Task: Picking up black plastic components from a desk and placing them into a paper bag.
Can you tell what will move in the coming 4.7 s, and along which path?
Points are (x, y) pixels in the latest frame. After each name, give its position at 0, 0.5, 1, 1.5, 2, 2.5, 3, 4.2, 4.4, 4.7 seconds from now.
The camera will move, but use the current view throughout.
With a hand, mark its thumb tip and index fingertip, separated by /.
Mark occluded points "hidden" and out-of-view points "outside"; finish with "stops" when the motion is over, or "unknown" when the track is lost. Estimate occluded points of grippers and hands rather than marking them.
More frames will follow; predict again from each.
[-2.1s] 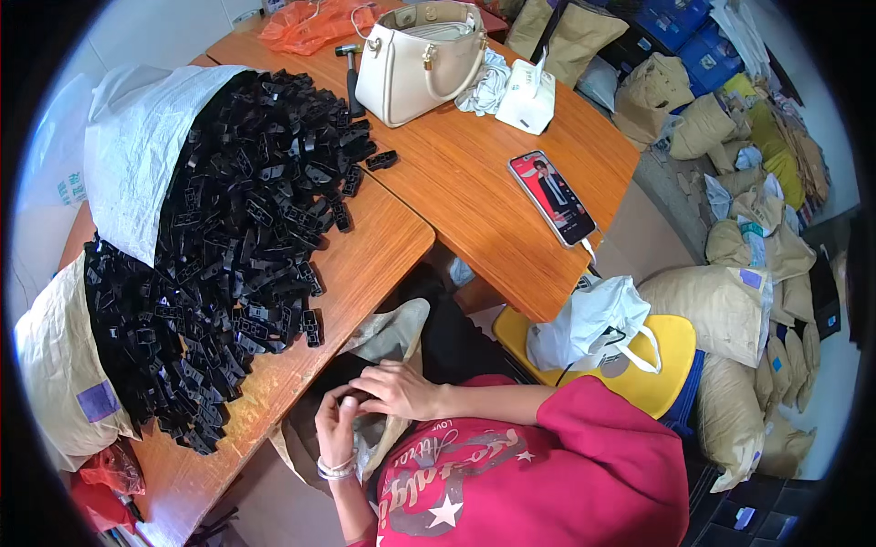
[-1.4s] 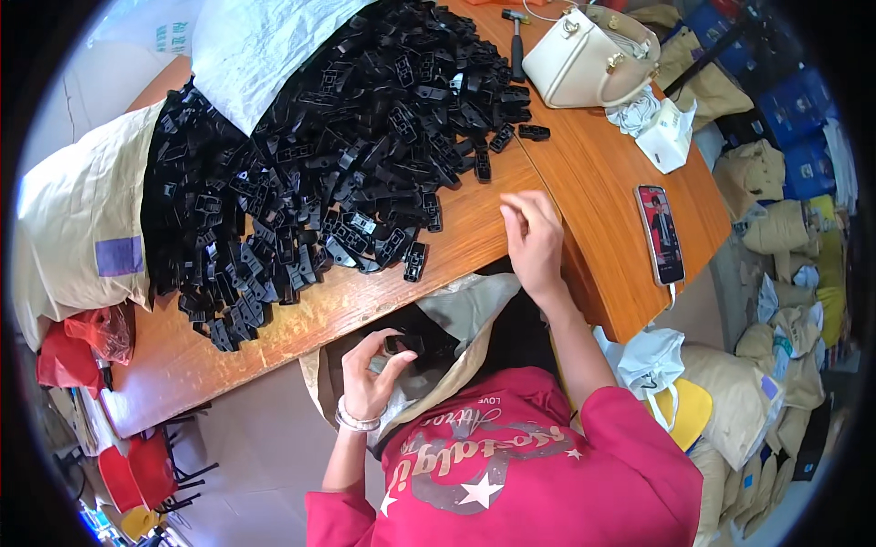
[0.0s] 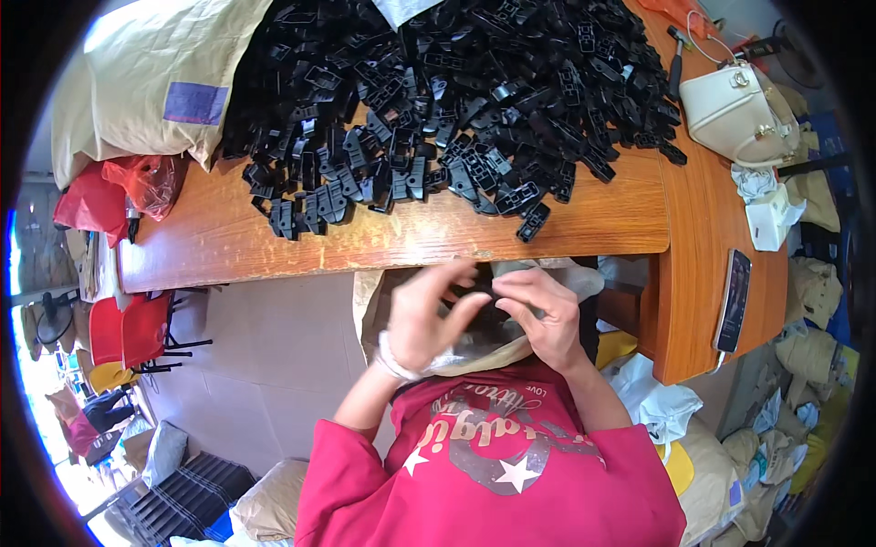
black plastic buckle insert: (532, 222) (528, 223) (539, 228) (513, 294) (518, 290) hidden hidden hidden hidden hidden
black plastic buckle frame: hidden (369, 181) (435, 262) (477, 280) (500, 291) hidden hidden hidden hidden hidden
black plastic buckle frame: hidden hidden hidden hidden hidden hidden (396, 221) (457, 279) (443, 293) hidden
black plastic buckle insert: hidden hidden hidden hidden hidden hidden hidden (488, 288) (467, 295) hidden
left hand: (475, 291)/(472, 262) (378, 188)/(364, 189) (454, 281)/(438, 247) (489, 299)/(491, 286) (500, 301)/(509, 269) (395, 201)/(385, 199) (401, 234)/(385, 237) (451, 290)/(454, 256) (435, 294)/(436, 281) (381, 227)/(384, 220)
right hand: (500, 305)/(500, 288) (546, 238)/(533, 213) (522, 253)/(530, 236) (505, 307)/(514, 292) (517, 306)/(522, 265) (530, 240)/(528, 224) (524, 216)/(528, 200) (474, 286)/(473, 257) (457, 304)/(454, 280) (501, 267)/(501, 263)

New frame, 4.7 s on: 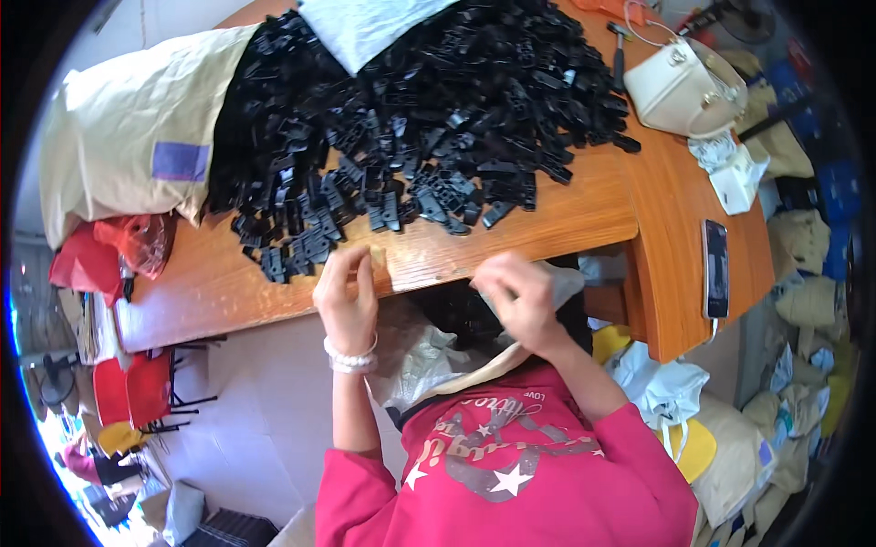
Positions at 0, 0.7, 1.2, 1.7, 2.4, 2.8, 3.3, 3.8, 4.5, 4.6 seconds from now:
black plastic buckle frame: hidden (377, 189) (450, 264) (449, 268) (447, 271) (447, 273) (449, 281) (455, 290) (474, 293) (471, 292)
black plastic buckle insert: hidden hidden hidden hidden (507, 233) (496, 250) (493, 259) (485, 263) (488, 284) (486, 285)
left hand: (364, 261)/(366, 254) (376, 180)/(358, 170) (452, 277)/(444, 249) (451, 282)/(445, 254) (450, 288)/(445, 257) (450, 290)/(446, 256) (452, 295)/(451, 265) (461, 307)/(459, 276) (474, 307)/(476, 273) (473, 308)/(472, 273)
right hand: (481, 281)/(480, 277) (512, 196)/(516, 172) (489, 225)/(489, 203) (478, 230)/(485, 210) (505, 234)/(513, 215) (501, 256)/(512, 240) (503, 258)/(495, 245) (501, 273)/(501, 258) (494, 295)/(492, 267) (493, 295)/(492, 267)

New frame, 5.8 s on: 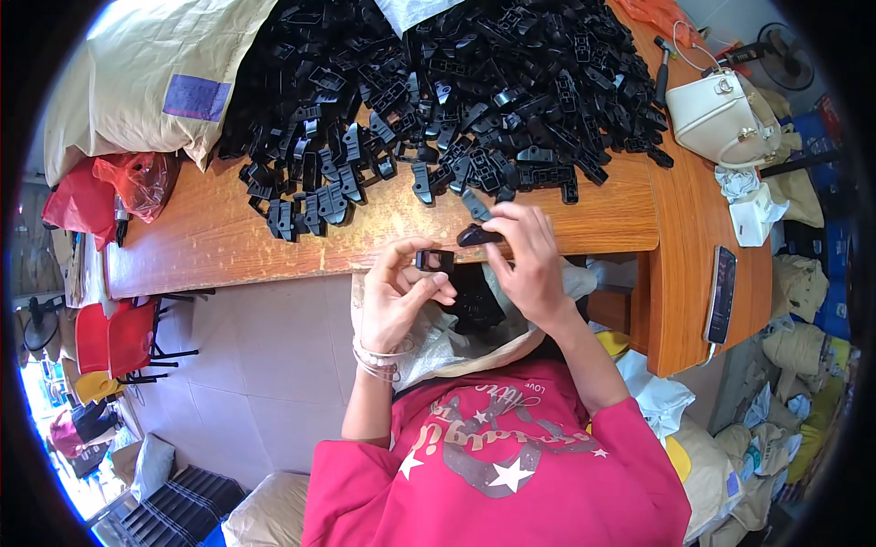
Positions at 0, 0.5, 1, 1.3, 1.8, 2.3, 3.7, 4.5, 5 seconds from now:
black plastic buckle frame: (435, 260) (449, 271) (453, 277) hidden hidden hidden hidden hidden hidden
black plastic buckle insert: (478, 237) (470, 268) (469, 272) hidden hidden hidden hidden hidden hidden
black plastic buckle frame: (423, 182) (423, 182) (423, 182) (423, 182) (403, 188) (425, 247) hidden hidden hidden
black plastic buckle insert: (475, 205) (475, 205) (475, 205) (475, 205) (474, 209) (475, 257) hidden hidden hidden
black plastic buckle frame: hidden hidden hidden hidden hidden hidden hidden (357, 155) (462, 240)
black plastic buckle insert: hidden hidden hidden hidden hidden hidden (432, 186) (466, 224) (487, 243)
left hand: (439, 275)/(426, 241) (457, 287)/(451, 257) (462, 294)/(457, 257) (460, 291)/(452, 254) (414, 195)/(393, 186) (425, 267)/(408, 229) (398, 235)/(396, 228) (357, 156)/(349, 152) (468, 258)/(469, 225)
right hand: (493, 242)/(490, 222) (484, 269)/(480, 256) (477, 285)/(481, 266) (478, 283)/(485, 273) (487, 233)/(471, 215) (468, 267)/(465, 235) (462, 237)/(449, 216) (470, 242)/(478, 219) (493, 254)/(497, 228)

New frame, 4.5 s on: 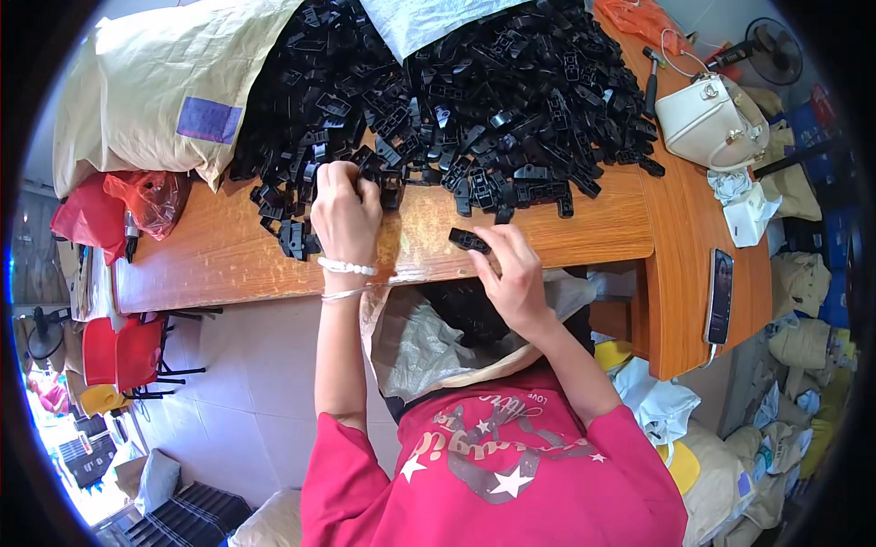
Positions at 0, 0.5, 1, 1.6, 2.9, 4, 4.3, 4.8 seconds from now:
black plastic buckle frame: (364, 178) (465, 256) (468, 275) hidden hidden hidden hidden hidden
black plastic buckle insert: (468, 241) (488, 257) (483, 265) hidden hidden hidden hidden hidden
black plastic buckle frame: (391, 190) (391, 190) (391, 190) (396, 188) (437, 272) (462, 282) (470, 287) hidden
black plastic buckle insert: hidden (503, 213) (503, 213) (504, 213) (464, 261) (485, 292) (497, 292) hidden
left hand: (364, 179)/(356, 175) (472, 273)/(471, 241) (468, 289)/(469, 253) (400, 200)/(392, 198) (441, 288)/(437, 264) (448, 293)/(452, 266) (456, 302)/(458, 270) (332, 222)/(296, 179)
right hand: (473, 259)/(480, 236) (495, 268)/(498, 244) (485, 275)/(483, 250) (508, 208)/(514, 200) (459, 276)/(460, 246) (476, 293)/(476, 264) (478, 294)/(480, 273) (487, 244)/(485, 236)

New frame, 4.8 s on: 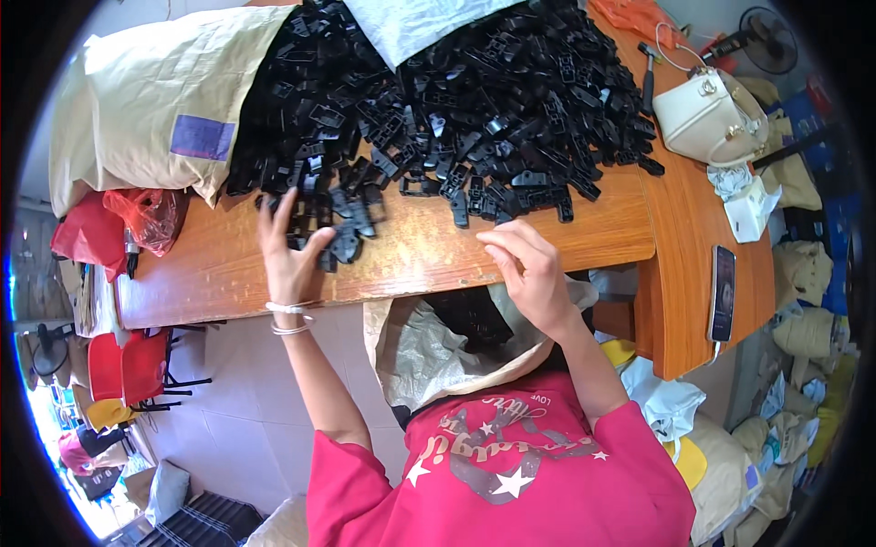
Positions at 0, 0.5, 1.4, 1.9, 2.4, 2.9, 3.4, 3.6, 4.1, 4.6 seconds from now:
black plastic buckle frame: hidden (349, 177) (429, 259) (432, 276) (464, 291) hidden hidden hidden hidden hidden
black plastic buckle insert: (458, 208) (463, 213) (479, 272) (480, 285) (498, 290) hidden hidden hidden hidden hidden
black plastic buckle frame: hidden hidden (429, 201) (429, 201) (429, 201) (426, 206) (432, 199) (456, 244) (459, 272) (472, 281)
left hand: (330, 231)/(292, 189) (374, 174)/(346, 171) (436, 275)/(432, 248) (436, 289)/(434, 264) (451, 305)/(455, 274) (418, 218)/(414, 210) (418, 214)/(423, 200) (446, 255)/(443, 227) (463, 292)/(460, 267) (476, 297)/(479, 263)
right hand: (487, 250)/(485, 242) (464, 241)/(466, 227) (461, 277)/(471, 264) (462, 292)/(466, 278) (474, 298)/(475, 273) (506, 211)/(508, 199) (489, 194)/(504, 151) (505, 210)/(515, 165) (486, 289)/(491, 264) (495, 288)/(493, 257)

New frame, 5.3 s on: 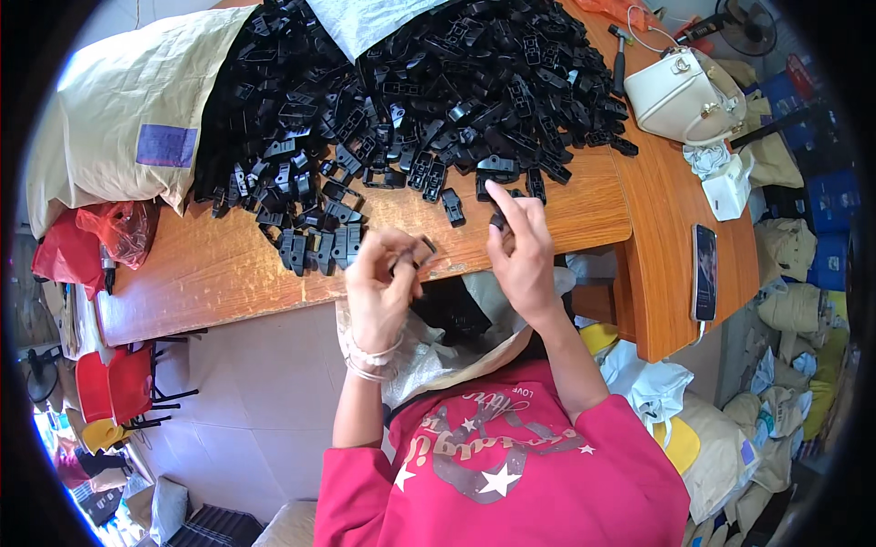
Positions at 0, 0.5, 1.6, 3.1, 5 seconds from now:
black plastic buckle frame: (415, 256) (443, 274) hidden hidden hidden
black plastic buckle insert: (498, 219) (459, 274) hidden hidden hidden
black plastic buckle frame: hidden (354, 240) (374, 233) (435, 276) hidden
black plastic buckle insert: (453, 206) (453, 206) (454, 200) (453, 269) hidden
left hand: (405, 253)/(408, 242) (454, 288)/(454, 257) (375, 254)/(362, 238) (442, 290)/(435, 259) (410, 284)/(394, 263)
right hand: (492, 229)/(492, 191) (474, 278)/(463, 261) (453, 211)/(468, 196) (453, 274)/(449, 236) (475, 289)/(470, 260)

